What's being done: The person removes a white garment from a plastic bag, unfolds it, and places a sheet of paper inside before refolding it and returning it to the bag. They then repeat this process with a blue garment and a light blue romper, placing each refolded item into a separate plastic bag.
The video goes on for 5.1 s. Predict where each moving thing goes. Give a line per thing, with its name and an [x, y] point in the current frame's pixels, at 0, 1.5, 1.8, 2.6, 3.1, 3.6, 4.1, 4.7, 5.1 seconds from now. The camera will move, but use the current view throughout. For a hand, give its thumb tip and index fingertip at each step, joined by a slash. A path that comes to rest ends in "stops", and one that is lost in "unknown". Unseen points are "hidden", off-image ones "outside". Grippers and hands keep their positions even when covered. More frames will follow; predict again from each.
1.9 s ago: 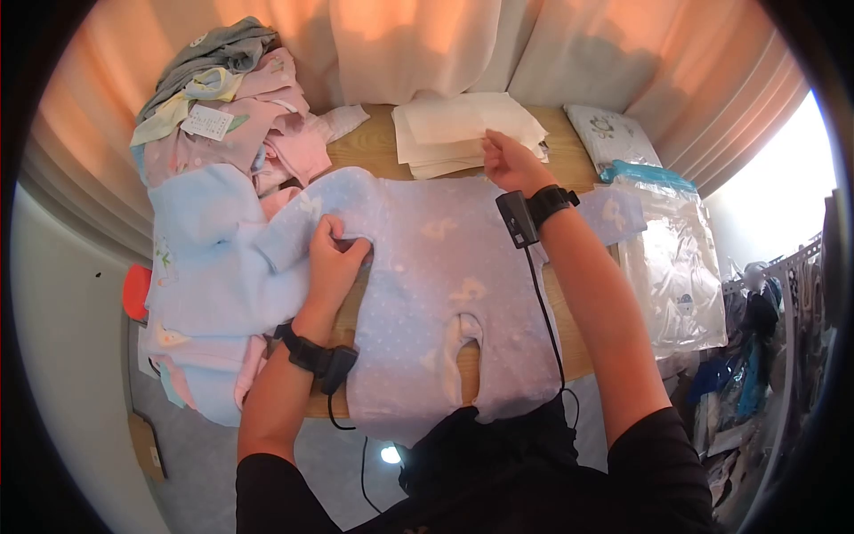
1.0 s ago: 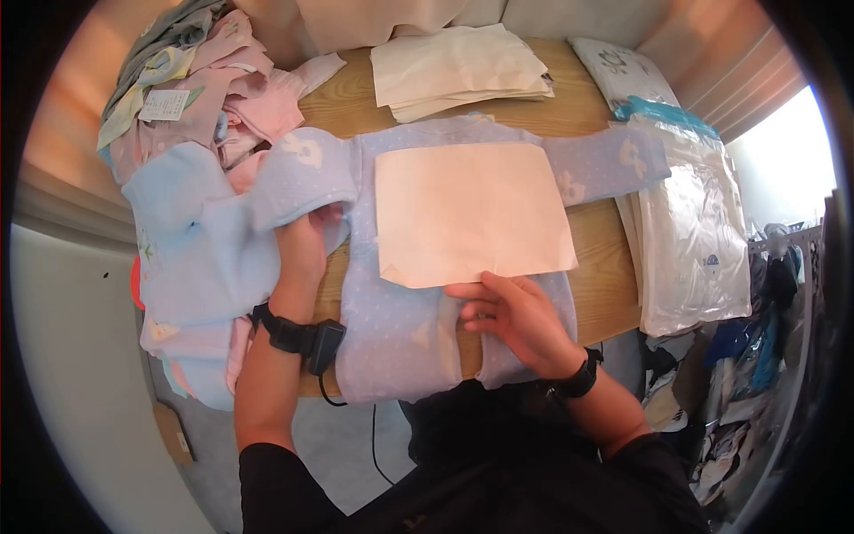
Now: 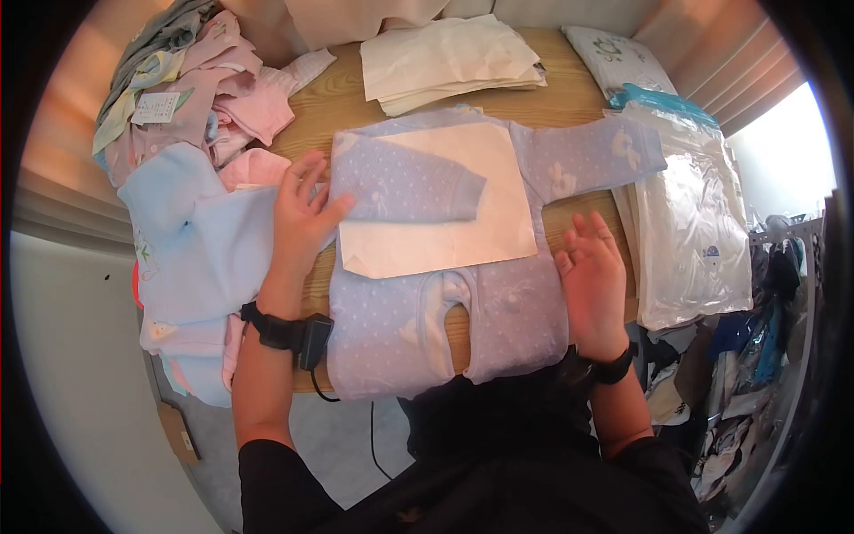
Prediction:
light blue dotted baby romper: [447, 278] [464, 267] [460, 268] [446, 271] [442, 277] [482, 319] [424, 219] [447, 213] [446, 223]
white paper sheet: [438, 234] [479, 210] [471, 208] [436, 241] [447, 243] [447, 243] hidden hidden hidden
left hand: [350, 201]/[325, 156] [464, 270]/[467, 219] [454, 275]/[460, 225] [428, 303]/[418, 263] [361, 402]/[345, 383] [365, 454]/[369, 403] [399, 233]/[398, 180] [430, 192]/[418, 134] [431, 198]/[425, 148]
right hand: [562, 240]/[555, 217] [571, 170]/[555, 166] [579, 160]/[567, 140] [480, 239]/[482, 196] [539, 389]/[540, 365] [609, 398]/[566, 388] [476, 191]/[486, 142] [535, 143]/[515, 116] [529, 149]/[505, 112]

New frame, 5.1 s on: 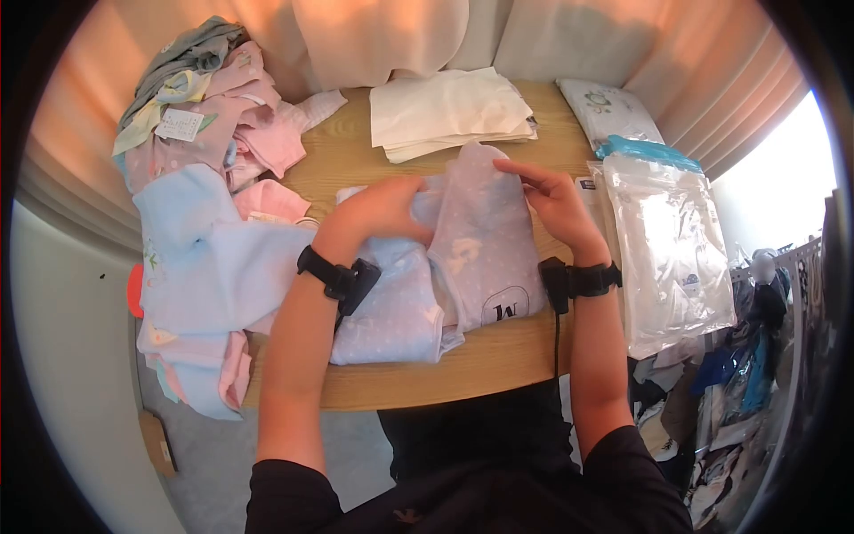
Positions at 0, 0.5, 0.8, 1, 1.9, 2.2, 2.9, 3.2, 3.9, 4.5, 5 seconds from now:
light blue dotted baby romper: [438, 264] [437, 277] [435, 284] [442, 283] [436, 299] [437, 304] [438, 309] [435, 312] [434, 287] [435, 290] [443, 303]
left hand: [425, 241]/[422, 195] [431, 252]/[449, 215] [429, 253]/[445, 216] [430, 253]/[442, 218] [441, 258]/[460, 228] [439, 265]/[456, 244] [398, 258]/[402, 222] [399, 247]/[399, 227] [395, 283]/[403, 215] [425, 263]/[445, 217] [443, 235]/[435, 226]
right hand: [514, 201]/[495, 166] [490, 230]/[449, 193] [493, 241]/[458, 216] [521, 205]/[508, 180] [468, 246]/[476, 214] [462, 243]/[470, 234] [473, 271]/[478, 234] [459, 271]/[460, 223] [446, 214]/[465, 169] [492, 274]/[513, 234] [508, 262]/[511, 246]

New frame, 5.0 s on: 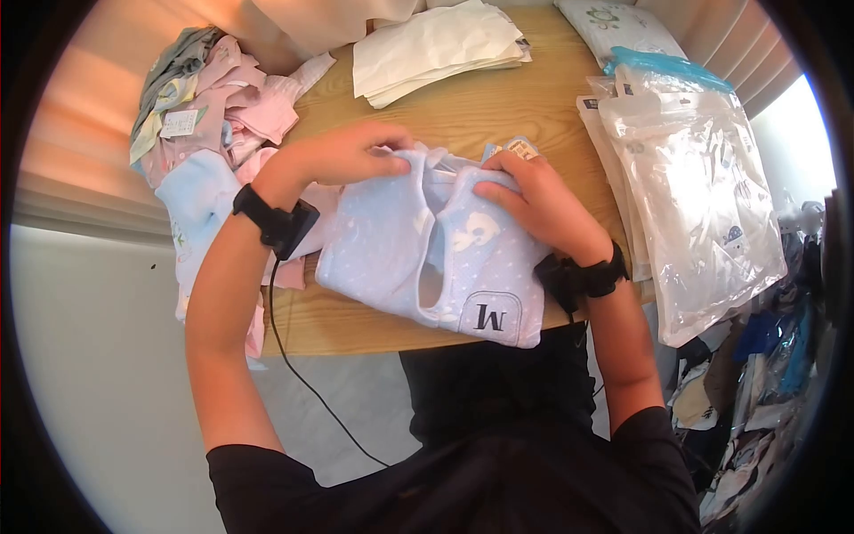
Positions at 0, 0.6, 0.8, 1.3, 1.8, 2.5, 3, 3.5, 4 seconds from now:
light blue dotted baby romper: [434, 243] [444, 252] [446, 257] [440, 259] [437, 271] [418, 271] [411, 267] [408, 270] [401, 273]
left hand: [408, 171]/[405, 164] [435, 179]/[417, 199] [442, 174]/[419, 200] [413, 190]/[398, 189] [349, 181]/[334, 192] [368, 282]/[383, 267] [359, 258]/[380, 245] [356, 262]/[376, 247] [366, 251]/[359, 229]
right hand: [475, 192]/[484, 175] [480, 185]/[482, 172] [476, 194]/[486, 179] [476, 181]/[479, 175] [481, 207]/[494, 191] [496, 260]/[487, 248] [445, 188]/[460, 189] [460, 191]/[464, 187] [522, 319]/[496, 283]

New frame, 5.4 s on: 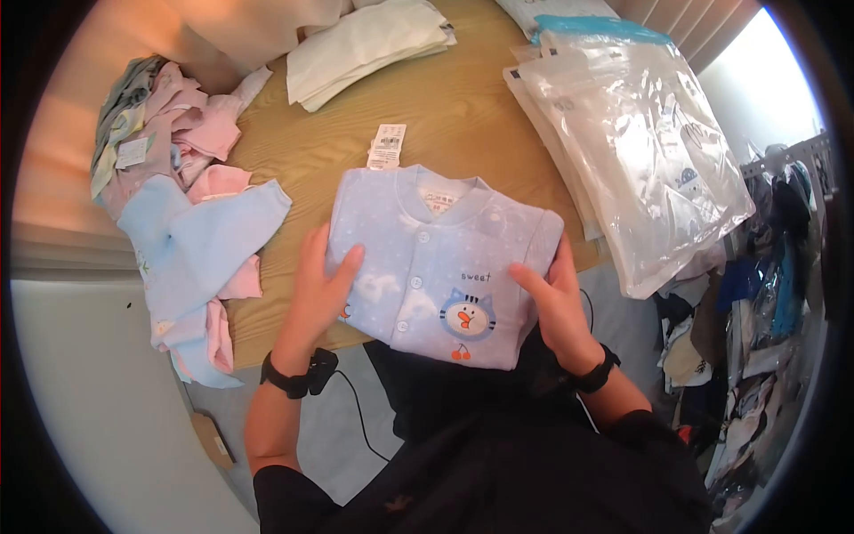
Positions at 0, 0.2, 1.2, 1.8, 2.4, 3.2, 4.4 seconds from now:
light blue dotted baby romper: [440, 264] [437, 247] [406, 197] [387, 231] [387, 231] [409, 226] [422, 300]
clear plastic bag with cartoon print: [640, 154] [640, 154] [640, 154] [583, 99] [258, 367] [121, 333] [212, 274]
left hand: [354, 247]/[334, 214] [359, 249]/[336, 212] [334, 274]/[302, 246] [306, 286]/[286, 262] [242, 354]/[229, 328] [167, 379]/[117, 355] [228, 267]/[319, 233]
right hand: [520, 252]/[537, 216] [501, 218]/[503, 187] [512, 270]/[515, 220] [622, 258]/[617, 236] [423, 332]/[415, 355] [418, 198]/[406, 135] [528, 298]/[520, 289]

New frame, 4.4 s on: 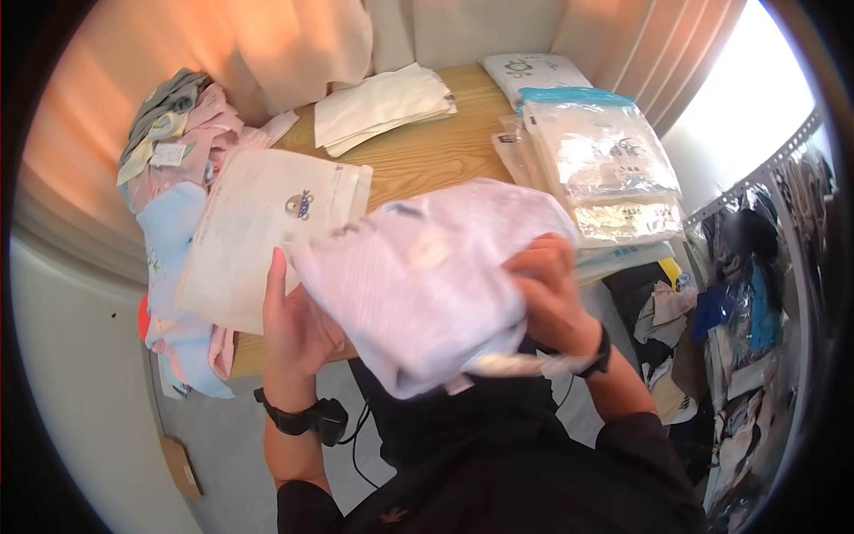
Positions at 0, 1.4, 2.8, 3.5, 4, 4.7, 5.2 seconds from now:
light blue dotted baby romper: [430, 280] [436, 303] [427, 313] [454, 281] [443, 281] [418, 277] [419, 290]
clear plastic bag with cartoon print: [274, 234] [274, 234] [269, 231] [286, 265] [291, 275] [275, 275] [289, 268]
left hand: [274, 251]/[351, 237] [397, 355]/[368, 333] [334, 313]/[342, 271] [346, 342]/[375, 297] [366, 360]/[385, 307] [386, 287]/[381, 263] [385, 266]/[385, 230]
right hand: [506, 294]/[500, 280] [479, 342]/[469, 324] [488, 352]/[472, 325] [505, 303]/[493, 279] [464, 313]/[458, 284] [446, 296]/[457, 261] [439, 322]/[443, 281]

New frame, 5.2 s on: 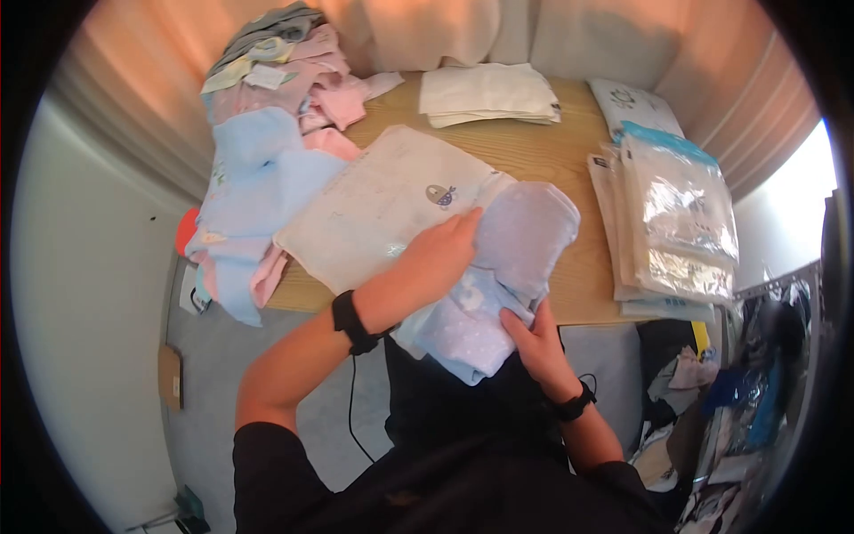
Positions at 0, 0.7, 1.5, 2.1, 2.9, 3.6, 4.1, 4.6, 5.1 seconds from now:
light blue dotted baby romper: [496, 278] [508, 306] [540, 262] [540, 280] [504, 268] [463, 254] [458, 234] [550, 200] [532, 302]
clear plastic bag with cartoon print: [390, 216] [444, 197] [426, 230] [463, 226] [519, 250] [462, 235] [449, 203] [536, 188] [523, 308]
left hand: [469, 245]/[479, 211] [537, 257]/[555, 227] [466, 331]/[473, 326] [497, 299]/[494, 285] [453, 294]/[467, 262] [367, 192]/[378, 183] [366, 245]/[353, 210] [354, 248]/[407, 203] [400, 247]/[430, 250]
right hand: [502, 314]/[515, 277] [483, 333]/[484, 310] [499, 303]/[505, 280] [468, 322]/[470, 291] [567, 270]/[535, 272] [532, 244]/[546, 217] [583, 327]/[546, 280] [608, 254]/[609, 214] [637, 271]/[598, 258]

